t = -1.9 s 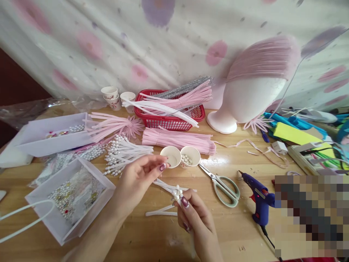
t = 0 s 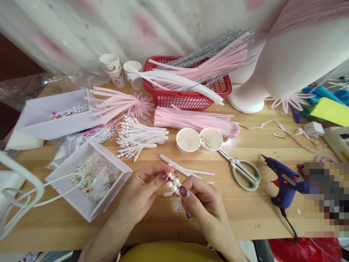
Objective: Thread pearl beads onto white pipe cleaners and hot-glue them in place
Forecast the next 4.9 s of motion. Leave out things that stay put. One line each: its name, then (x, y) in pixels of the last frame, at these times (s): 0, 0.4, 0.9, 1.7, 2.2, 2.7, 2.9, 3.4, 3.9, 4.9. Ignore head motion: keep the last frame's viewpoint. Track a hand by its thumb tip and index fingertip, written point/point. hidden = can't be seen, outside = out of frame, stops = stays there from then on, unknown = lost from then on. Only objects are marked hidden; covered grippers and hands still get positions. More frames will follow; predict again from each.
pair of pearl-beaded white pipe cleaners: (175, 186) (172, 190) (171, 191) (180, 180) (178, 179) (168, 176) (171, 175) (178, 180) (175, 177) (173, 172)
left hand: (171, 173)/(169, 170) (173, 178)/(174, 178) (173, 177)/(173, 178) (174, 173)/(173, 172) (180, 173)/(186, 167) (172, 175)/(181, 178) (173, 176)/(183, 183) (179, 181)/(184, 194) (178, 180)/(179, 195) (174, 174)/(184, 180)
right hand: (181, 186)/(185, 207) (180, 188)/(184, 209) (179, 186)/(180, 206) (179, 179)/(181, 192) (178, 178)/(171, 192) (179, 184)/(172, 189) (187, 179)/(186, 170) (178, 175)/(174, 172) (179, 174)/(174, 169) (266, 204)/(275, 228)

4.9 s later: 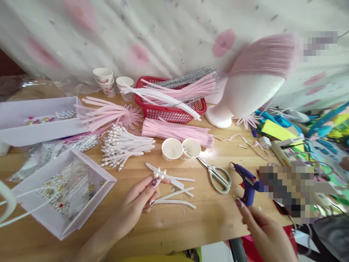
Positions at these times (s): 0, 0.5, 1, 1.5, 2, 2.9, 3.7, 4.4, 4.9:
pair of pearl-beaded white pipe cleaners: (158, 177) (158, 187) stops
blue hot glue gun: (248, 182) (263, 186) (205, 205) (203, 205) hidden hidden (202, 204) stops
left hand: (159, 178)/(168, 185) (154, 187)/(154, 199) (136, 186)/(156, 178) (139, 185)/(156, 180) (143, 187)/(157, 181) (142, 185)/(159, 180) (140, 184)/(159, 179) (140, 184)/(158, 178) (143, 186)/(159, 181)
right hand: (234, 203)/(242, 224) (251, 181)/(246, 186) (213, 209)/(188, 204) (218, 211)/(191, 216) unknown

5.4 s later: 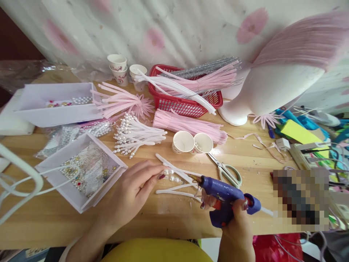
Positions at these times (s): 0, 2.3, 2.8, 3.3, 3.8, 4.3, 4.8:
pair of pearl-beaded white pipe cleaners: (169, 175) (171, 181) stops
left hand: (155, 172)/(168, 172) (158, 175)/(173, 176) stops
right hand: (240, 202)/(208, 205) (229, 197)/(205, 192) unknown

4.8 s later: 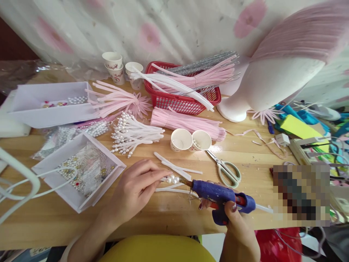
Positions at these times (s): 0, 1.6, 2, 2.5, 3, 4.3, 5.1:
pair of pearl-beaded white pipe cleaners: (170, 180) (169, 177) (161, 172) (164, 168) (145, 184) (155, 182) (155, 182)
blue hot glue gun: (219, 196) (235, 200) (260, 180) stops
left hand: (157, 173)/(172, 174) (158, 175)/(171, 175) (166, 175)/(162, 188) (173, 175)/(173, 178) (149, 201)/(159, 208) (98, 158)/(100, 161) (101, 160)/(106, 165)
right hand: (232, 197)/(205, 201) (245, 199)/(223, 204) (257, 173)/(250, 179) unknown

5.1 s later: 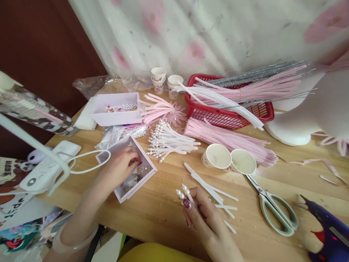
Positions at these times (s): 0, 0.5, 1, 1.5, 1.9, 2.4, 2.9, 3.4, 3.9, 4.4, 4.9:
pair of pearl-beaded white pipe cleaners: (186, 196) (195, 196) (209, 196) (202, 196) (202, 196) (201, 197) (202, 196) (199, 204) (197, 204) (195, 202) (203, 196)
left hand: (138, 160)/(140, 166) (135, 157)/(133, 161) (188, 177)/(183, 190) (188, 175)/(187, 181) (189, 178)/(188, 183) (190, 180)/(187, 186) (189, 179)/(189, 184) (188, 189)/(190, 182) (186, 187)/(186, 182) (187, 184)/(185, 180) (193, 179)/(191, 187)
right hand: (188, 197)/(186, 213) (194, 196)/(193, 212) (209, 199)/(206, 216) (199, 198)/(202, 219) (198, 199)/(201, 218) (197, 199)/(202, 221) (199, 199)/(201, 218) (197, 209)/(201, 230) (196, 209)/(200, 231) (196, 206)/(198, 226) (200, 200)/(202, 219)

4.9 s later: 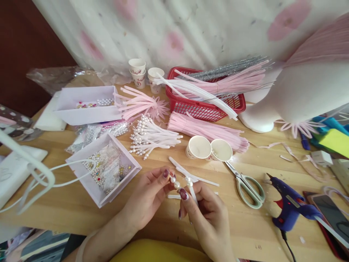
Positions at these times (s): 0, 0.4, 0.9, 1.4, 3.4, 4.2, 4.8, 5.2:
pair of pearl-beaded white pipe cleaners: (185, 186) (186, 186) (186, 186) (185, 184) (178, 186) (178, 194) (181, 190) (180, 189)
left hand: (174, 171)/(173, 179) (172, 172)/(173, 175) (176, 172)/(175, 178) (175, 171)/(171, 176) (126, 160)/(119, 187) (176, 172)/(169, 171) (178, 168)/(170, 169) (179, 171)/(174, 172)
right hand: (182, 190)/(185, 208) (184, 189)/(185, 208) (184, 189)/(185, 208) (183, 189)/(185, 206) (184, 187)/(174, 195) (186, 191)/(184, 199) (188, 190)/(187, 195) (188, 192)/(189, 194)

